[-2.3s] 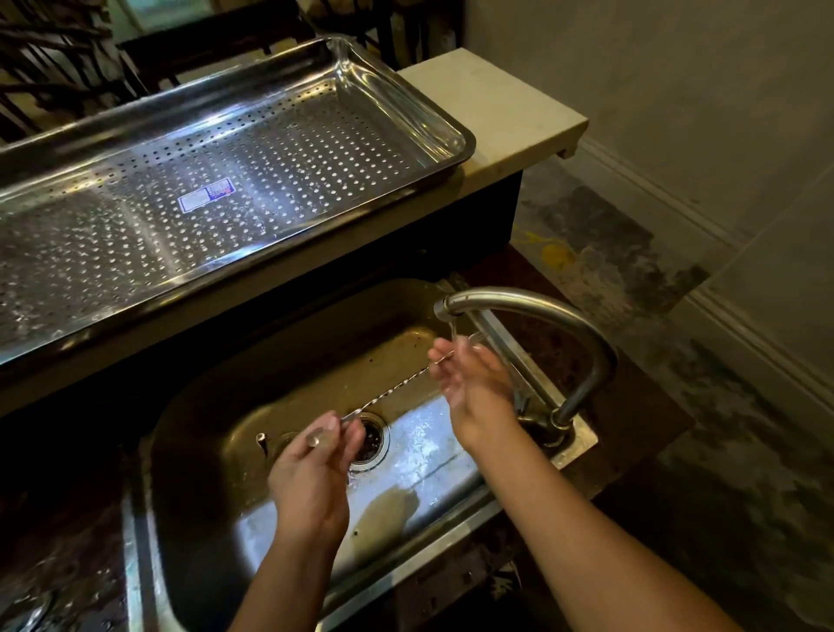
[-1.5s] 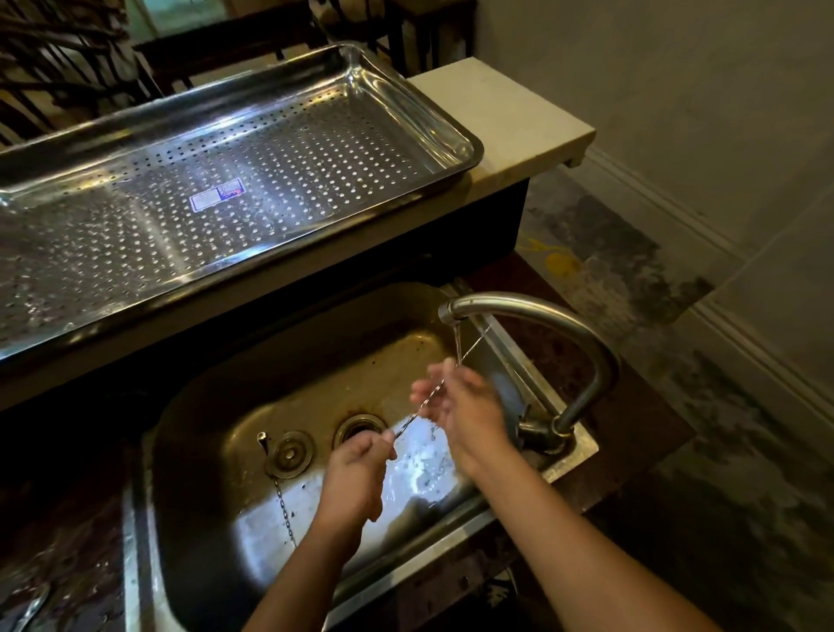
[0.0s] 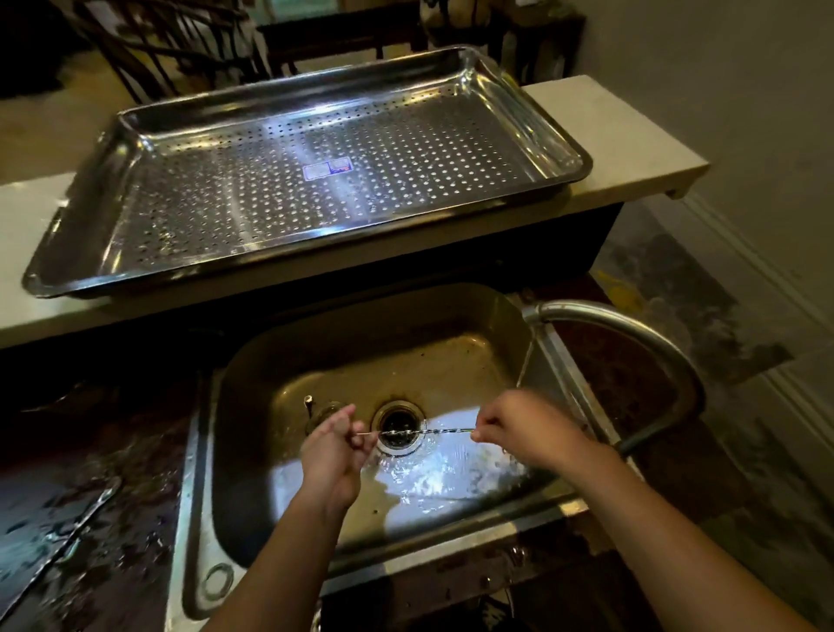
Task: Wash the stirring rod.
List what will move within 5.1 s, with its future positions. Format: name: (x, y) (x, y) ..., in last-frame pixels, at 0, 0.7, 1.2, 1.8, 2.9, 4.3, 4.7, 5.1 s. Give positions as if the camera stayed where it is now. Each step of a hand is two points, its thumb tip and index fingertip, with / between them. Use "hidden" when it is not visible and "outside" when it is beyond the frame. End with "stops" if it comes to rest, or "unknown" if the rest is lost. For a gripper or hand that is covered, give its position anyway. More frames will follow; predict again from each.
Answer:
twisted metal stirring rod: (437, 431) (348, 459) (315, 465) stops
twisted metal stirring rod: (55, 556) (55, 556) (55, 556) (55, 556) (66, 545) (413, 476) (410, 477) (405, 480)
left hand: (349, 418)/(357, 407) (246, 546)/(239, 513) (251, 558)/(241, 515) (246, 554)/(239, 516) (51, 583)/(36, 574) (398, 499)/(411, 488) stops
right hand: (468, 433)/(477, 442) (345, 477)/(346, 480) (294, 504)/(296, 509) (318, 525)/(323, 530) (318, 530)/(333, 531) (459, 423)/(458, 423) (459, 420)/(457, 420) (456, 422)/(454, 417)

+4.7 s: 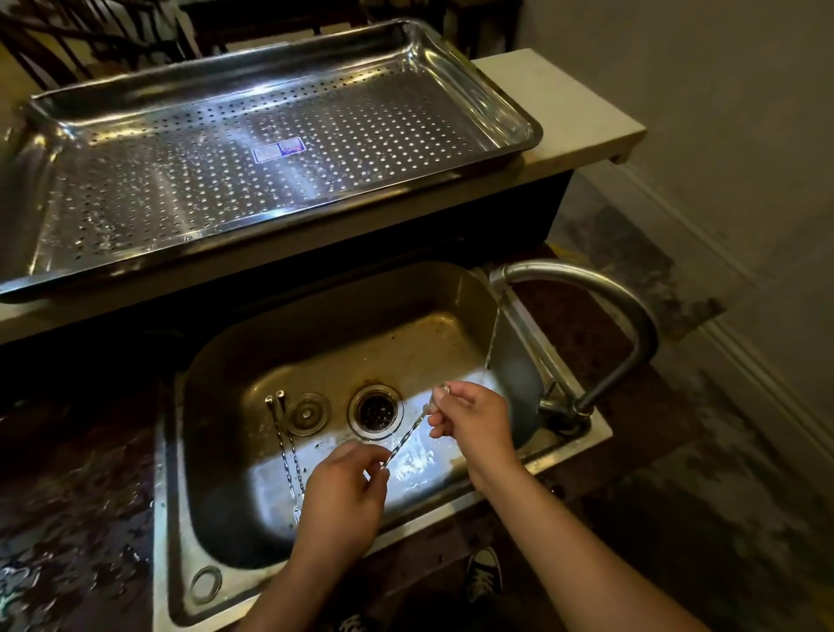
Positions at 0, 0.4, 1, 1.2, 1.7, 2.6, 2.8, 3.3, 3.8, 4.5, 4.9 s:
twisted metal stirring rod: (394, 453) (388, 457) (395, 462) (396, 461) (393, 462) (404, 459) (405, 464) (425, 428) (435, 409) (432, 401) (446, 395)
left hand: (383, 472)/(394, 459) (379, 472)/(391, 460) (385, 476)/(396, 465) (387, 472)/(398, 466) (386, 473)/(395, 462) (398, 468)/(407, 457) (400, 470)/(410, 459) (417, 434)/(424, 422) (427, 418)/(435, 413) (423, 406)/(430, 399) (434, 399)/(453, 400)
right hand: (436, 392)/(435, 393) (434, 395)/(431, 391) (439, 408)/(440, 395) (441, 408)/(440, 387) (437, 411)/(438, 382) (452, 403)/(457, 382) (451, 403)/(446, 391) (459, 384)/(461, 368) (479, 356)/(483, 343) (466, 355)/(472, 340) (480, 334)/(472, 334)

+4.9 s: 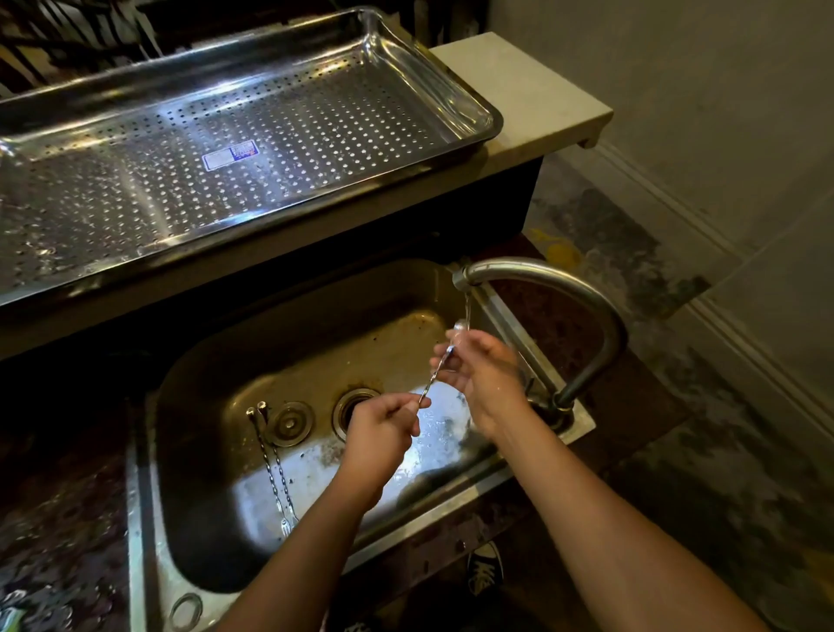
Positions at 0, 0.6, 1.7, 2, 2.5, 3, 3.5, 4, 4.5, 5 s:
twisted metal stirring rod: (421, 400) (422, 394) (438, 386) (434, 386) (436, 370) (462, 314) (461, 314) (416, 311) (383, 330) (393, 352)
left hand: (410, 404)/(429, 404) (412, 400)/(430, 403) (432, 397)/(443, 409) (426, 396)/(440, 408) (431, 378)/(445, 388) (468, 315)/(468, 295) (447, 293)/(451, 291) (359, 275)/(372, 275) (283, 318)/(300, 320) (314, 373)/(319, 367)
right hand: (453, 334)/(445, 335) (435, 354)/(430, 340) (462, 324)/(456, 322) (462, 320)/(448, 331) (451, 331)/(446, 314) (461, 333)/(459, 304) (437, 317)/(445, 308) (438, 309)/(437, 327) (458, 316)/(460, 310) (475, 306)/(457, 315)

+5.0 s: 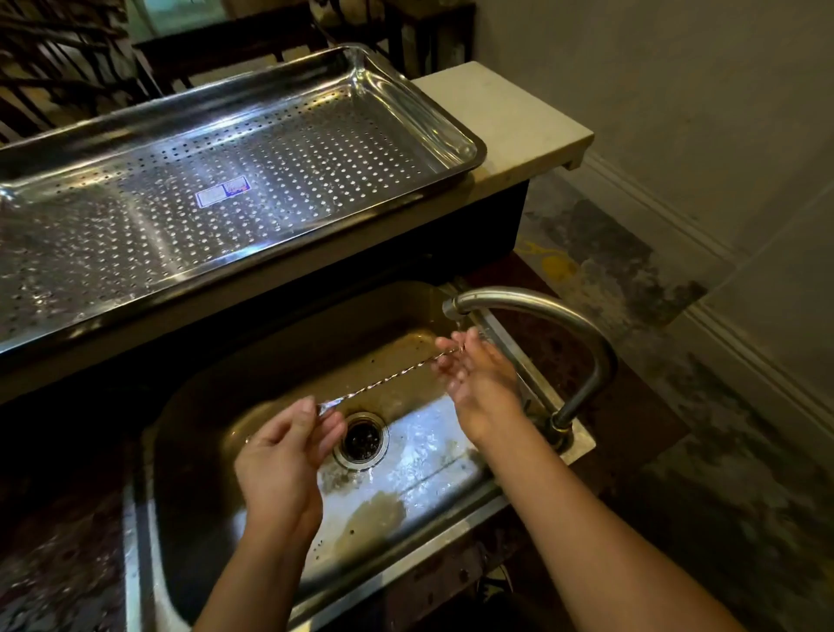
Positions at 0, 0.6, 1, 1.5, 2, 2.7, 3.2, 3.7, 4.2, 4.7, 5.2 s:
twisted metal stirring rod: (388, 379) (417, 393) (427, 409) (411, 401) (405, 394) (422, 399) (422, 398) (397, 422) (411, 386) (329, 479) (273, 500)
left hand: (310, 405)/(314, 399) (386, 432)/(391, 423) (370, 475)/(380, 465) (342, 473)/(353, 470) (354, 449)/(368, 462) (381, 448)/(394, 465) (378, 453)/(387, 458) (321, 447)/(333, 452) (253, 455)/(266, 464) (184, 607)/(147, 577) (180, 603)/(142, 570)
right hand: (468, 329)/(451, 339) (438, 349)/(434, 358) (480, 346)/(466, 353) (457, 346)/(459, 339) (440, 325)/(444, 333) (455, 331)/(457, 347) (451, 343)/(449, 345) (433, 353)/(438, 373) (445, 408)/(443, 422) (333, 501)/(340, 506) (252, 526)/(257, 527)

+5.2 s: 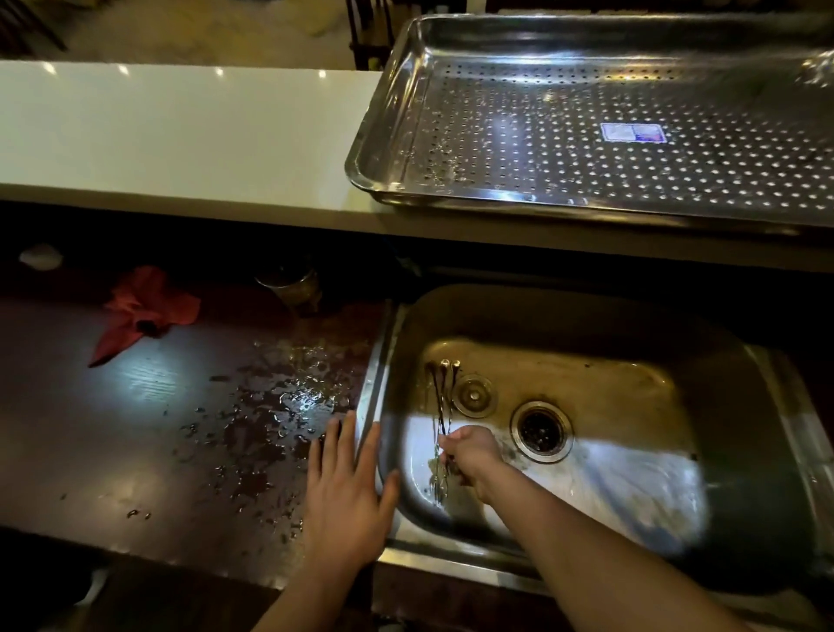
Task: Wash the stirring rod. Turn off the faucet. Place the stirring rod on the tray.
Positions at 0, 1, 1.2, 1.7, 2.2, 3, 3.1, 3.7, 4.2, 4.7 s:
left hand: (396, 469)/(374, 419) (458, 508)/(444, 454) (486, 518)/(468, 463) (488, 518)/(472, 462) (493, 516)/(478, 462) (486, 513)/(475, 460) (487, 513)/(476, 460) (444, 498)/(426, 446) (420, 462)/(399, 414) (420, 459)/(397, 413)
right hand: (440, 441)/(446, 445) (562, 513)/(563, 508) (582, 528)/(588, 519) outside outside outside outside (558, 501)/(553, 487) (475, 464)/(467, 468) (452, 437)/(450, 438)

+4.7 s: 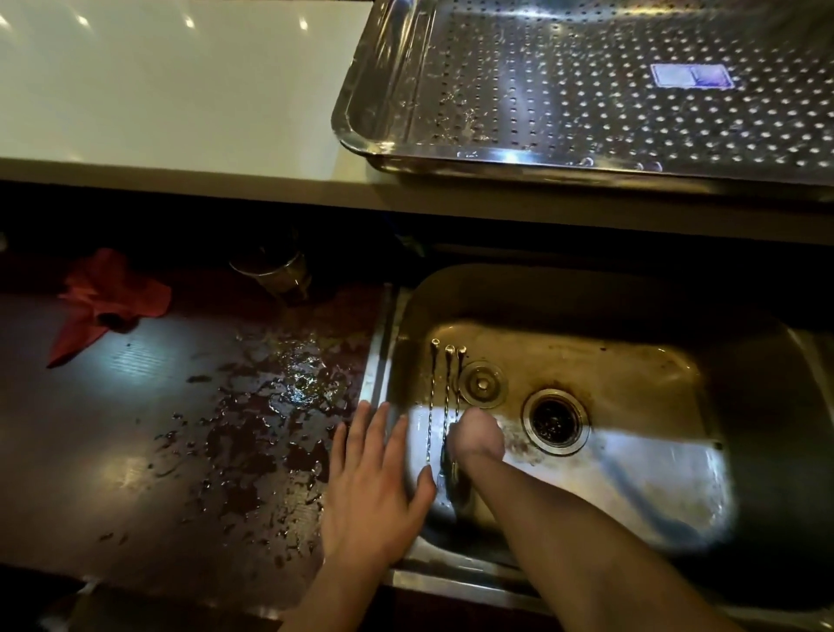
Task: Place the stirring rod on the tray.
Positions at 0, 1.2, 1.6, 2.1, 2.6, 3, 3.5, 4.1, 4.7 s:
twisted metal stirring rod: (446, 417) (446, 417) (446, 417) (446, 417) (446, 417) (446, 417) (446, 417) (450, 422) (471, 412)
twisted metal stirring rod: (457, 417) outside outside outside (789, 100) stops
right hand: (460, 431)/(457, 432) outside outside outside outside (695, 107)/(702, 136) (468, 411)/(470, 420) (449, 431)/(452, 437) (470, 433)/(469, 414)

